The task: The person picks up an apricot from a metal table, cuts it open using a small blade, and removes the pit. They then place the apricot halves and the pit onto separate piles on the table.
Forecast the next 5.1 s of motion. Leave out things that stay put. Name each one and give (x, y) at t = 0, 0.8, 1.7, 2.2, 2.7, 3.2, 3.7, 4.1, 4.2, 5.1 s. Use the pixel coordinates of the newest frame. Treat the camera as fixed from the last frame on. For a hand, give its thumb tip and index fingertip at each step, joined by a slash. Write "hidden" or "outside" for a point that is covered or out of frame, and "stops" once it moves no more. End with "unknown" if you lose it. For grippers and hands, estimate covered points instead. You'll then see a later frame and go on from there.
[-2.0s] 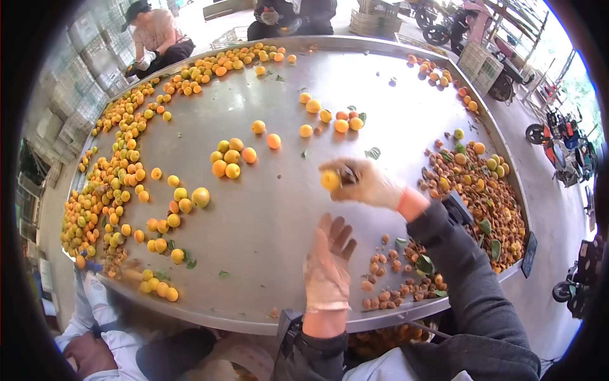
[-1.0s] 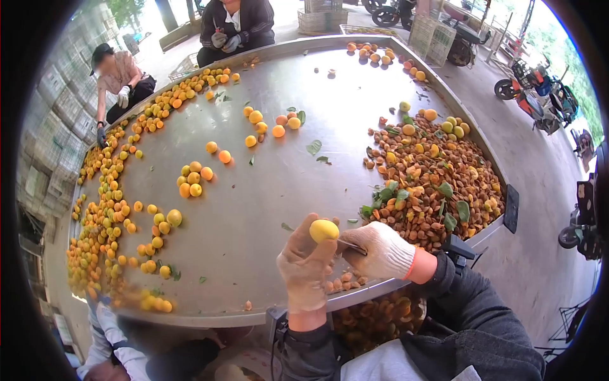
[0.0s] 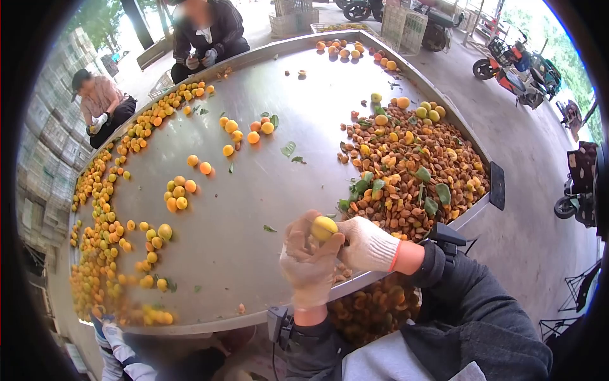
small curved knife with red handle: (341, 238) (329, 227) (330, 200) (388, 206) (339, 227) (336, 209) (359, 177) (372, 144) (367, 147) (354, 179)
yellow apricot: (324, 229) (326, 226) (305, 226) (309, 225) (319, 222) (310, 226) (275, 230) (313, 240) (316, 242) (331, 243)
left hand: (337, 235)/(312, 214) (335, 235)/(311, 208) (306, 228)/(293, 209) (293, 225)/(299, 208) (311, 227)/(313, 211) (304, 233)/(308, 219) (260, 236)/(268, 220) (287, 231)/(313, 219) (289, 230)/(316, 221) (328, 230)/(313, 215)
right hand: (333, 248)/(325, 241) (334, 248)/(326, 238) (311, 224)/(313, 220) (367, 229)/(358, 221) (329, 230)/(327, 210) (321, 229)/(310, 221) (340, 177)/(329, 178) (350, 143)/(306, 163) (343, 150)/(302, 172) (332, 196)/(317, 205)

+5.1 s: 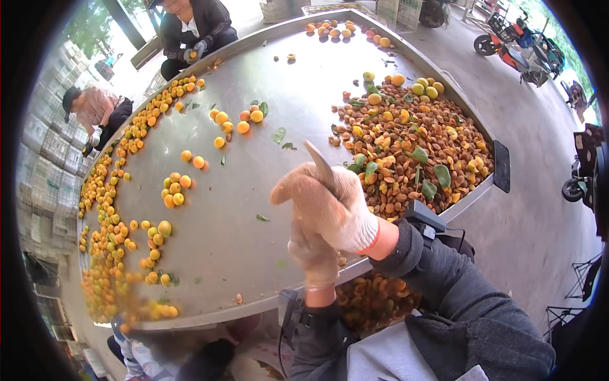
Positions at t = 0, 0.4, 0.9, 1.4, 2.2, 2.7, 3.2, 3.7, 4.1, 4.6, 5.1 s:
small curved knife with red handle: (323, 169) (353, 130) (279, 146) (300, 130) (359, 140) (306, 140) (311, 187) (366, 145) (303, 222) (316, 178) (350, 155)
yellow apricot: (316, 234) (323, 234) (329, 234) (335, 235) (309, 224) (324, 236) (312, 228) (302, 221) (304, 216) (305, 210) (307, 205)
left hand: (315, 219)/(300, 204) (300, 215)/(302, 200) (301, 217)/(316, 207) (305, 212)/(335, 214) (278, 210)/(305, 195) (289, 220)/(322, 215) (315, 225)/(311, 211) (272, 213)/(288, 193) (292, 211)/(298, 193) (304, 205)/(305, 195) (273, 207)/(300, 189)
right hand: (298, 189)/(284, 199) (333, 137)/(315, 153) (270, 169)/(266, 190) (287, 148)/(279, 172) (331, 146)/(310, 155) (286, 160)/(280, 184) (289, 205)/(285, 215) (322, 194)/(318, 183) (312, 227)/(308, 204) (308, 193)/(313, 193) (335, 169)/(327, 184)

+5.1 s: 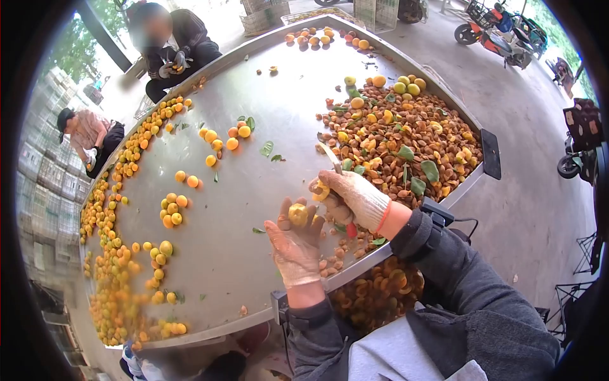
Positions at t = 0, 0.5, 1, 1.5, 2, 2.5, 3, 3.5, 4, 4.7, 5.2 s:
small curved knife with red handle: (334, 162) (318, 201) (354, 188) (299, 231) (410, 117) (244, 135) (229, 155) (289, 191) (312, 217) (317, 228) (317, 225)
yellow apricot: (299, 213) (313, 243) (343, 217) hidden hidden hidden hidden hidden hidden hidden hidden
orange apricot: (232, 144) (232, 144) (232, 144) (232, 144) (232, 144) (232, 144) (224, 174) (254, 219) (285, 221) (293, 222) (297, 220)
left hand: (266, 219)/(291, 199) (267, 222)/(282, 204) (277, 209)/(287, 196) (234, 200)/(245, 186) (257, 221)/(266, 208) (240, 224)/(251, 210) (228, 228)/(232, 214) (251, 228)/(247, 209) (271, 230)/(271, 206) (291, 234)/(279, 208) (305, 225)/(286, 208)
right hand: (321, 177)/(315, 192) (308, 222)/(310, 232) (340, 205)/(344, 219) (307, 250)/(310, 258) (398, 117)/(394, 117) (240, 141)/(239, 134) (230, 178)/(231, 172) (290, 224)/(281, 211) (313, 237)/(308, 226) (325, 244)/(315, 236) (317, 235)/(309, 221)

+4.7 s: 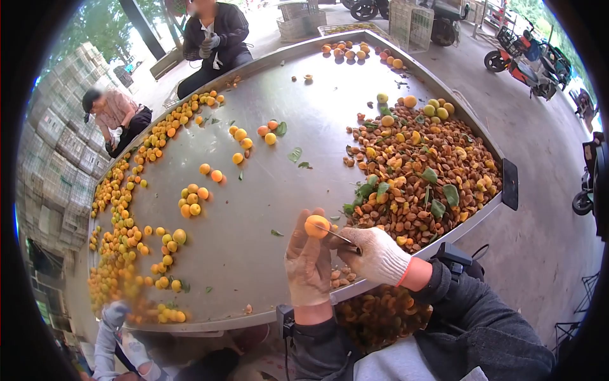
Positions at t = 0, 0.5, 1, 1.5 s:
small curved knife with red handle: (338, 236) (338, 233) (370, 198) (354, 192)
orange apricot: (317, 227) (321, 225) (307, 224) (304, 226)
left hand: (314, 238)/(305, 211) (328, 231)/(312, 212) (317, 229)/(301, 212) (298, 233)/(296, 214)
right hand: (344, 252)/(336, 243) (337, 243)/(331, 228) (353, 236)/(345, 231) (347, 221)/(338, 226)

